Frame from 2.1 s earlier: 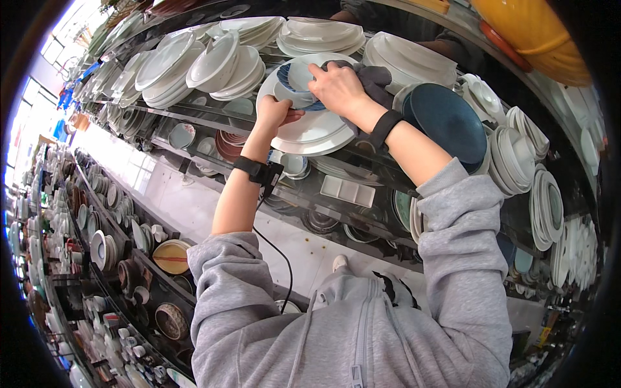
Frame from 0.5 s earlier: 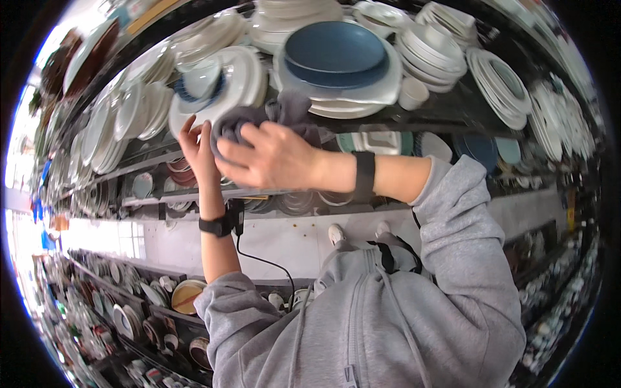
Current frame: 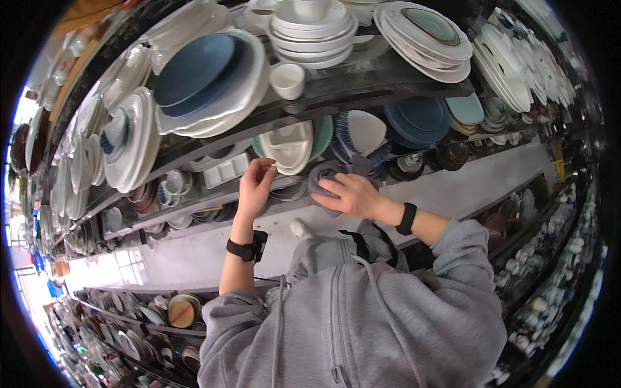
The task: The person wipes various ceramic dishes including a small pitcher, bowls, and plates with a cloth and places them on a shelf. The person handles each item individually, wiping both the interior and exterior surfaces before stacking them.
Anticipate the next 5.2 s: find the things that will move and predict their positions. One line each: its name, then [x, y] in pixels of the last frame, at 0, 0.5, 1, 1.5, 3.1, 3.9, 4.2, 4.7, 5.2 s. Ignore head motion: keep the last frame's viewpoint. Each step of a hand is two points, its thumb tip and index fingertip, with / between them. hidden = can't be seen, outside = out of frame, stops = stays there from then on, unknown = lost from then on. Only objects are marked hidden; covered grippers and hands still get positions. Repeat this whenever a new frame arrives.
gray cloth: [337, 178] [419, 181] [432, 185] [426, 182] [294, 235] [308, 291] [308, 287] [300, 286] [278, 268]
large triangular blue-and-white bowl: [361, 132] [360, 135] [357, 136] [364, 142] [284, 301] [292, 311] [294, 313] [300, 311] [303, 309]
left hand: [274, 169]/[273, 163] [348, 156]/[347, 161] [349, 154]/[343, 154] [347, 167]/[348, 168] [296, 311]/[304, 313] [309, 321]/[315, 325] [309, 320]/[315, 323] stops
right hand: [331, 202]/[317, 196] [414, 193]/[405, 181] [430, 199]/[422, 181] [419, 180]/[417, 162] [300, 261]/[292, 270] [317, 287]/[313, 295] [313, 287]/[306, 302] [307, 293]/[300, 306] [287, 270]/[272, 280]

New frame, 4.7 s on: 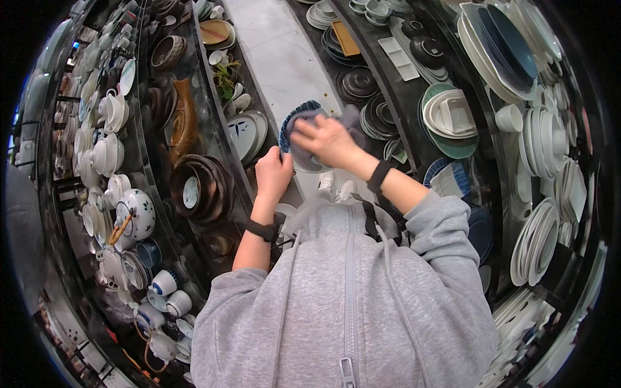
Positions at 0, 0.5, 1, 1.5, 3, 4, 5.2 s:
gray cloth: [323, 133] [343, 108] [354, 133] [341, 127] [338, 140] [343, 134] [367, 138]
large triangular blue-and-white bowl: [305, 134] [311, 136] [309, 132] [310, 129] [308, 116] stops
left hand: [285, 152]/[280, 162] [283, 150]/[279, 160] [283, 147]/[278, 156] [285, 146]/[280, 155] [279, 137]/[276, 145] [281, 131]/[278, 137] [281, 132]/[278, 138]
right hand: [313, 142]/[297, 136] [340, 117]/[327, 102] [340, 144]/[330, 136] [334, 136]/[318, 124] [334, 154]/[314, 149] [335, 149]/[321, 144] [358, 150]/[342, 142]

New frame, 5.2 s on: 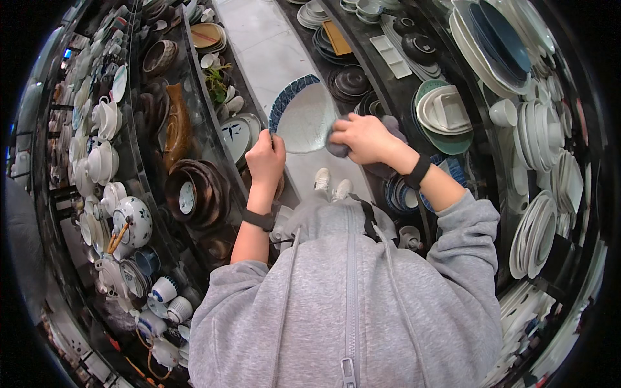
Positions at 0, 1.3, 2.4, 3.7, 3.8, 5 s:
gray cloth: [361, 138] [344, 130] [315, 117] [321, 121] [321, 124] [335, 93]
large triangular blue-and-white bowl: [304, 114] [315, 119] [298, 133] [279, 111] [279, 111] [297, 128]
left hand: [275, 134]/[272, 141] [304, 142]/[292, 146] [303, 141]/[295, 126] [267, 115]/[261, 105] [267, 115]/[261, 105] [290, 141]/[283, 120]
right hand: [353, 150]/[337, 142] [321, 149]/[313, 140] [324, 134]/[305, 111] [326, 141]/[318, 114] [324, 143]/[314, 116] [342, 108]/[323, 87]

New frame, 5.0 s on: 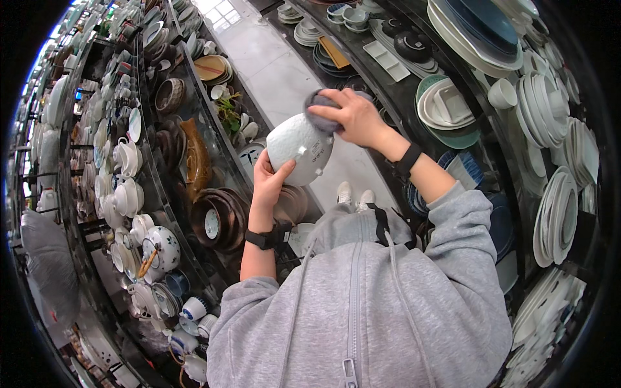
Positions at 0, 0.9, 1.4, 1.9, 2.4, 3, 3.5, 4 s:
gray cloth: [330, 110] [364, 131] [364, 135] [330, 147] [320, 130] [355, 127] [338, 155] [350, 136]
large triangular blue-and-white bowl: [300, 148] [311, 137] [318, 132] [303, 140] stops
left hand: [294, 162]/[287, 143] [311, 170]/[313, 168] [300, 145]/[286, 127] [289, 155]/[287, 140] [296, 159]/[292, 134] [290, 154]/[284, 133] [272, 139]/[275, 127] [281, 140]/[275, 128]
right hand: [340, 123]/[317, 107] [343, 166]/[334, 154] [337, 160]/[333, 152] [331, 159]/[315, 144] [314, 140]/[297, 134] [331, 141]/[316, 131] [334, 169]/[316, 167] [338, 148]/[325, 142]

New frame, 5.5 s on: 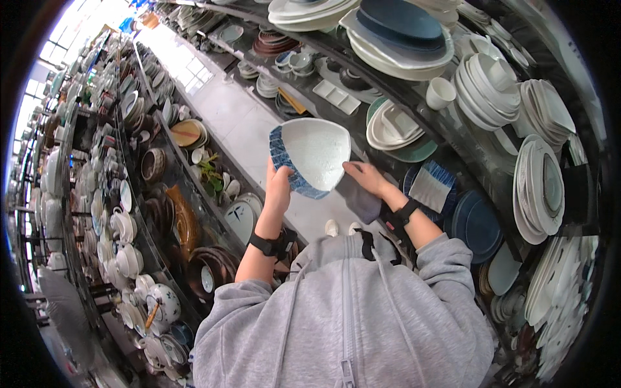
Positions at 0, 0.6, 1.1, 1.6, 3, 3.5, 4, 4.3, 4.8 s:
gray cloth: [360, 197] [364, 178] [300, 108] [322, 81] [313, 34] stops
large triangular blue-and-white bowl: [310, 156] [330, 125] [285, 66] [274, 62] [267, 39] [259, 25] [259, 17] [260, 11] [290, 0]
stack of small blue-and-white bowls: hidden outside outside outside outside [321, 0] outside outside outside
left hand: [288, 171]/[283, 149] [305, 135]/[304, 123] [260, 76]/[266, 64] [250, 68]/[256, 59] [245, 47]/[252, 40] [240, 36]/[245, 31] [240, 26]/[244, 25] [241, 19]/[244, 18] [273, 5]/[276, 7]
right hand: [340, 167]/[342, 169] [353, 138]/[347, 140] [301, 75]/[302, 78] [334, 80]/[346, 69] [329, 3]/outside [330, 5]/[332, 5] [335, 6]/[339, 4] outside outside

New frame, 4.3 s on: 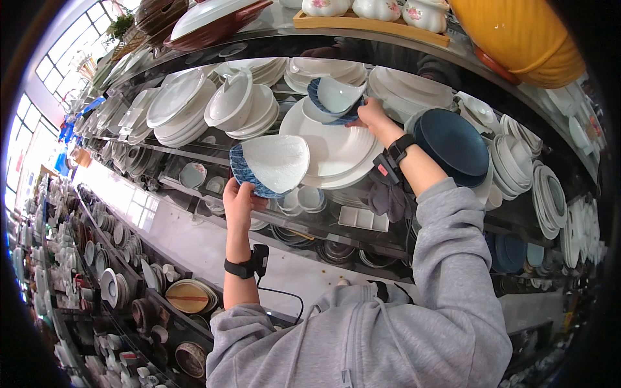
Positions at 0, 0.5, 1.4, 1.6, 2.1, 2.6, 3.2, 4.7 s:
large triangular blue-and-white bowl: [271, 165] [301, 135] [319, 131] [319, 133] [318, 132] [322, 130] [319, 131] [322, 120]
stack of small blue-and-white bowls: [335, 101] [340, 91] [328, 114] [327, 113] [324, 113] [330, 114] [328, 116] [335, 114]
left hand: [249, 185]/[251, 181] [282, 149]/[284, 149] [307, 138]/[296, 122] [304, 139]/[295, 123] [304, 141]/[297, 122] [303, 140]/[299, 121] [316, 136]/[297, 124] [335, 145]/[324, 130]
right hand: [357, 109]/[353, 101] [365, 103]/[361, 91] [352, 119]/[348, 113] [350, 120]/[348, 115] [349, 117]/[353, 110] [356, 123]/[367, 110] [353, 124]/[363, 111] [375, 161]/[373, 145]

